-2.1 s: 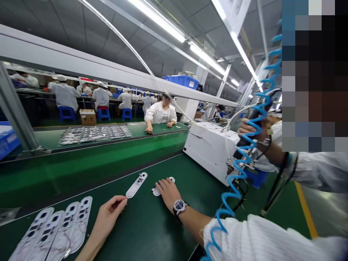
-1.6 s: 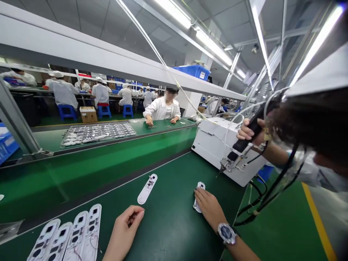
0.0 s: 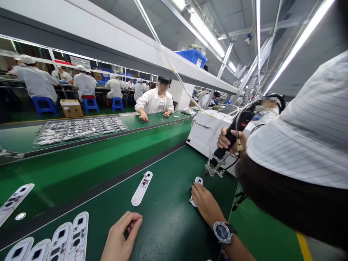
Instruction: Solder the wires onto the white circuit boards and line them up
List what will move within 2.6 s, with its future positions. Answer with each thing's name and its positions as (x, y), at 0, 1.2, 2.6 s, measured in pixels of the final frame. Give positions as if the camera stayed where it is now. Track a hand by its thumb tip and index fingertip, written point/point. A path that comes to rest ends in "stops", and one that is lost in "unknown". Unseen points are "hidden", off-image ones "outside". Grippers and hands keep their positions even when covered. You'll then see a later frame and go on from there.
white oval circuit board with wired disc: (13, 203) (13, 203) (98, 180)
left hand: (144, 218)/(144, 223) (142, 218)/(142, 225) (101, 176)/(98, 173)

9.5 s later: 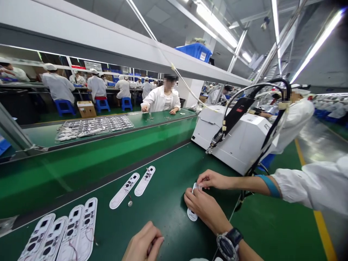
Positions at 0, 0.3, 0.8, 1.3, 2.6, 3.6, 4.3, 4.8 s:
left hand: (162, 232)/(161, 245) (162, 234)/(160, 244) (163, 234)/(162, 247) (164, 234)/(163, 247) (163, 234)/(162, 249) (164, 237)/(164, 249) stops
right hand: (197, 187)/(196, 187) (193, 197)/(191, 194) (195, 202)/(182, 205) (191, 204)/(180, 200) (191, 204)/(178, 199) (189, 203)/(182, 207) (198, 193)/(198, 194) unknown

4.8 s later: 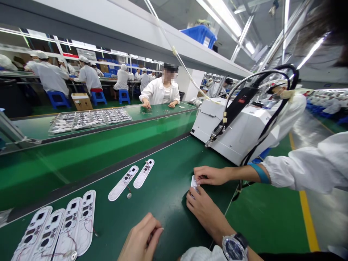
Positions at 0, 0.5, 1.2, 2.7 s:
left hand: (163, 229)/(166, 234) (165, 228)/(166, 235) (164, 224)/(161, 239) (163, 230)/(166, 236)

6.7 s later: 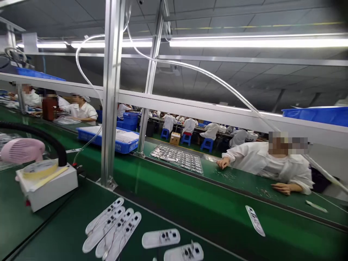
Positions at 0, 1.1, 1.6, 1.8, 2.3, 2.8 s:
white oval circuit board: (184, 253) (181, 247) outside outside outside outside

